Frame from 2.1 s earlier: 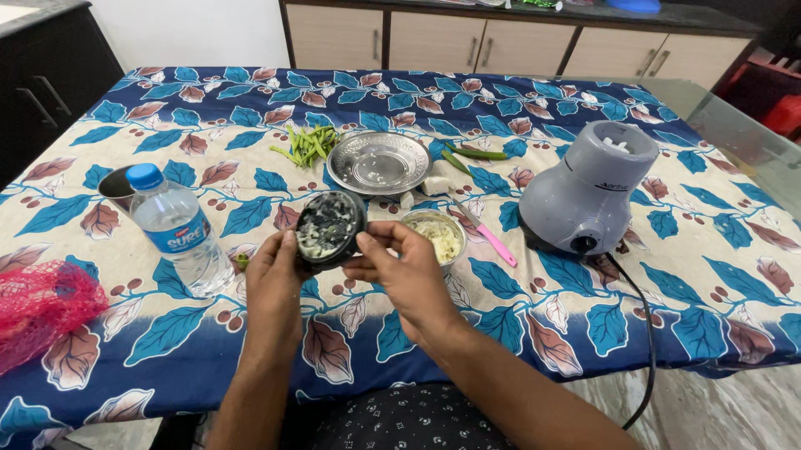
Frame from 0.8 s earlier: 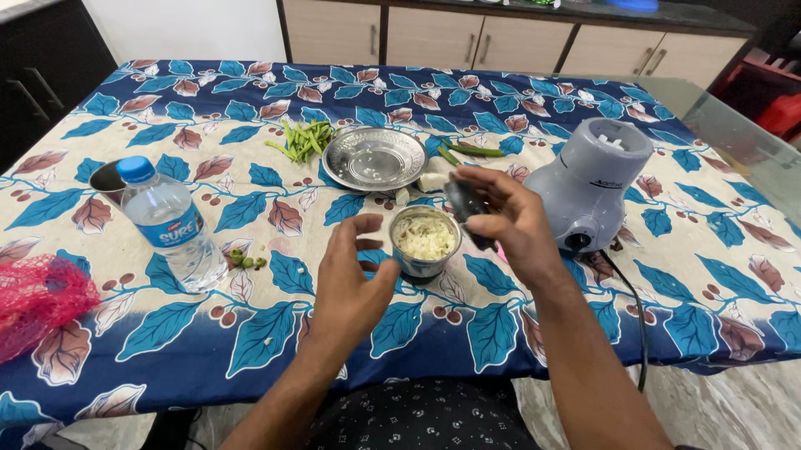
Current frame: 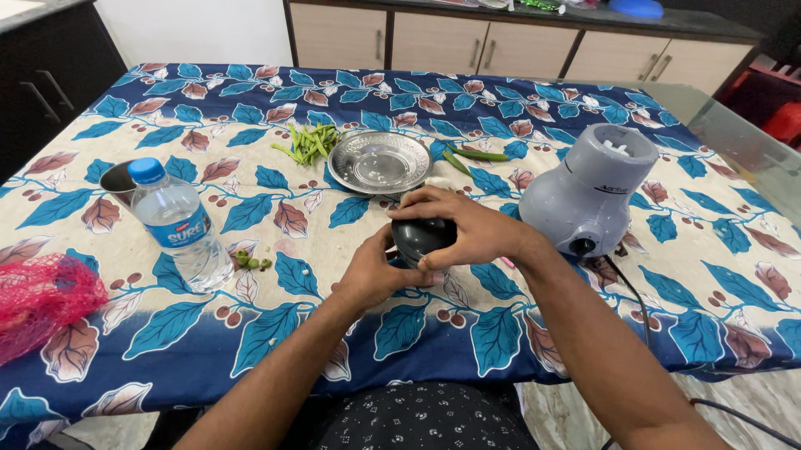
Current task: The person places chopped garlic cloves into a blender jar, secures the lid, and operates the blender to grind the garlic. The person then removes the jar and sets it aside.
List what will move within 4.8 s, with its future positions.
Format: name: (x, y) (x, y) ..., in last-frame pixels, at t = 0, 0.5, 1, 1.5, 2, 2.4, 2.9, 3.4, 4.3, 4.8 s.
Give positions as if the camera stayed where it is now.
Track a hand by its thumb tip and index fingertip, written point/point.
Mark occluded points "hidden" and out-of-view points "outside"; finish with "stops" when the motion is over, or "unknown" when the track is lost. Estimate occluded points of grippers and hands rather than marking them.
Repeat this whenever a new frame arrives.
small steel blender jar: (419, 257) (412, 260) (411, 260) (435, 252) stops
grey blender base: (584, 195) (584, 195) (584, 195) (584, 195) (584, 195) (584, 195) (584, 195) (600, 193) (567, 224) (555, 230)
pink-handled knife: (498, 246) (498, 246) (498, 246) (498, 246) (487, 213) (459, 187) stops
left hand: (435, 282)/(415, 233) (435, 282)/(414, 245) (425, 279)/(411, 239) (458, 248)/(408, 162) (421, 194)/(372, 146) (420, 194)/(371, 145) (566, 224)/(527, 136) (597, 212)/(562, 148) (557, 246)/(534, 172) (402, 219)/(372, 193)
right hand: (429, 268)/(391, 218) (398, 249)/(389, 227) (397, 267)/(392, 217) (587, 193)/(594, 191) (485, 226)/(496, 230) (455, 210)/(463, 191) (631, 178)/(659, 174) (603, 193)/(626, 166) (587, 221)/(628, 171) (442, 264)/(487, 196)

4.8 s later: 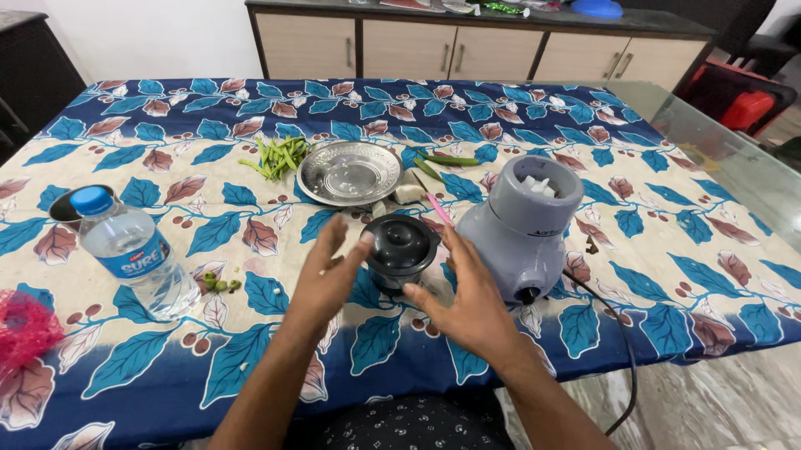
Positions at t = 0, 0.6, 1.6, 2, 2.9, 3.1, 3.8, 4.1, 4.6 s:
black jar lid: (399, 243) (401, 228) (570, 122) (566, 125) (570, 134) (575, 131) (561, 137) (599, 145) (599, 145)
small steel blender jar: (398, 270) (399, 259) (554, 159) (552, 161) (558, 169) (564, 166) (554, 180) (583, 179) (583, 179)
left hand: (368, 239)/(338, 215) (398, 272)/(360, 202) (577, 162)/(536, 93) (572, 180)/(537, 99) (557, 200)/(511, 108) (563, 228)/(518, 136) (563, 230)/(528, 167) (569, 216)/(502, 107) (616, 198)/(601, 124)
right hand: (408, 284)/(446, 214) (395, 280)/(429, 199) (568, 180)/(596, 100) (569, 181)/(583, 111) (592, 193)/(573, 91) (581, 161)/(548, 78) (530, 173)/(520, 122) (564, 160)/(604, 102) (538, 281)/(548, 295)

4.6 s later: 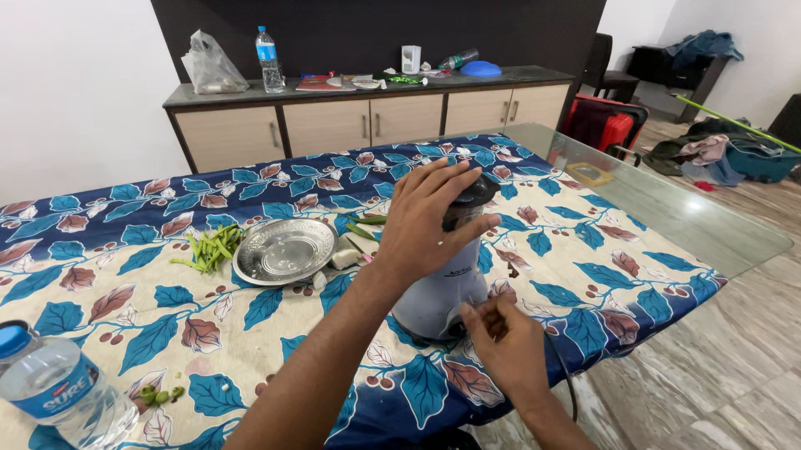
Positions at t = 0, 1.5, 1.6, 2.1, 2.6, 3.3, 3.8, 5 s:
left hand: (499, 227)/(475, 169) (484, 206)/(472, 174) stops
right hand: (463, 310)/(476, 321) (465, 326)/(456, 355) (464, 326)/(455, 354) (464, 328)/(454, 354) (452, 333)/(453, 355) (451, 333)/(455, 356) (452, 337)/(464, 352) (447, 333)/(467, 351)

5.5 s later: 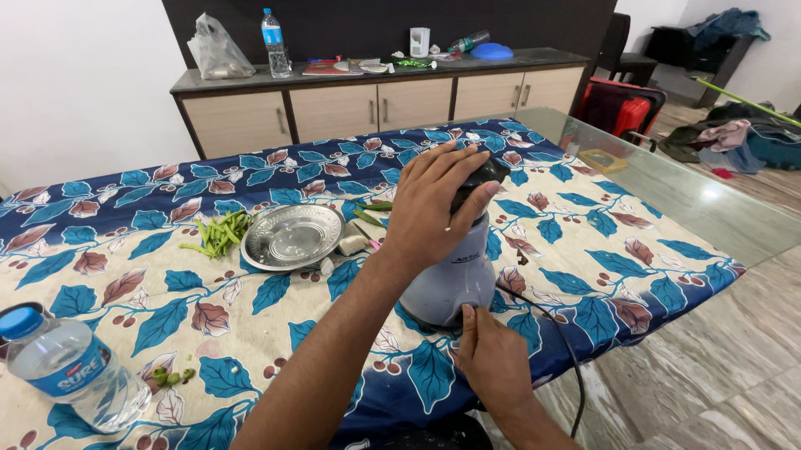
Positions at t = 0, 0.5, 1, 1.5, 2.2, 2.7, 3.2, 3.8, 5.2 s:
left hand: (493, 191)/(482, 156) (492, 190)/(482, 156) (494, 191)/(482, 155) (492, 191)/(483, 154) (494, 191)/(483, 155) (495, 191)/(482, 155) (494, 190)/(483, 155) (494, 191)/(483, 154) (472, 210)/(467, 158)

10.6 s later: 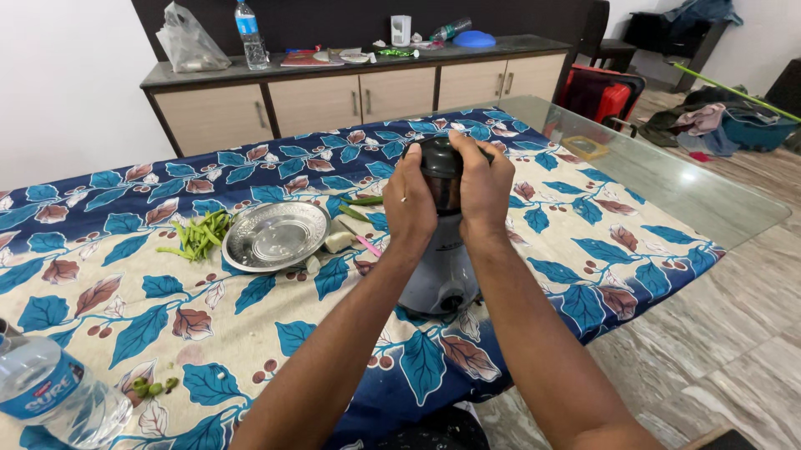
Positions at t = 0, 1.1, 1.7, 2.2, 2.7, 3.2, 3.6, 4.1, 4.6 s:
black jar lid: (441, 157) (443, 152) (432, 128) (349, 136) (220, 238) (181, 286) (180, 303) (221, 299) (213, 316)
small steel blender jar: (443, 190) (449, 185) (437, 169) (359, 180) (230, 277) (196, 319) (193, 335) (232, 330) (224, 341)
left hand: (410, 149)/(434, 168) (427, 151)/(423, 168) (415, 122)/(417, 134) (324, 133)/(335, 139) (175, 231)/(207, 235) (138, 282)/(162, 283) (132, 283)/(163, 284) (185, 276)/(211, 278) (257, 341)/(219, 307)
right hand: (459, 134)/(451, 146) (460, 132)/(442, 137) (457, 103)/(437, 106) (374, 110)/(358, 114) (234, 213)/(225, 218) (187, 267)/(184, 267) (181, 287)/(183, 297) (218, 292)/(229, 294) (267, 331)/(145, 302)

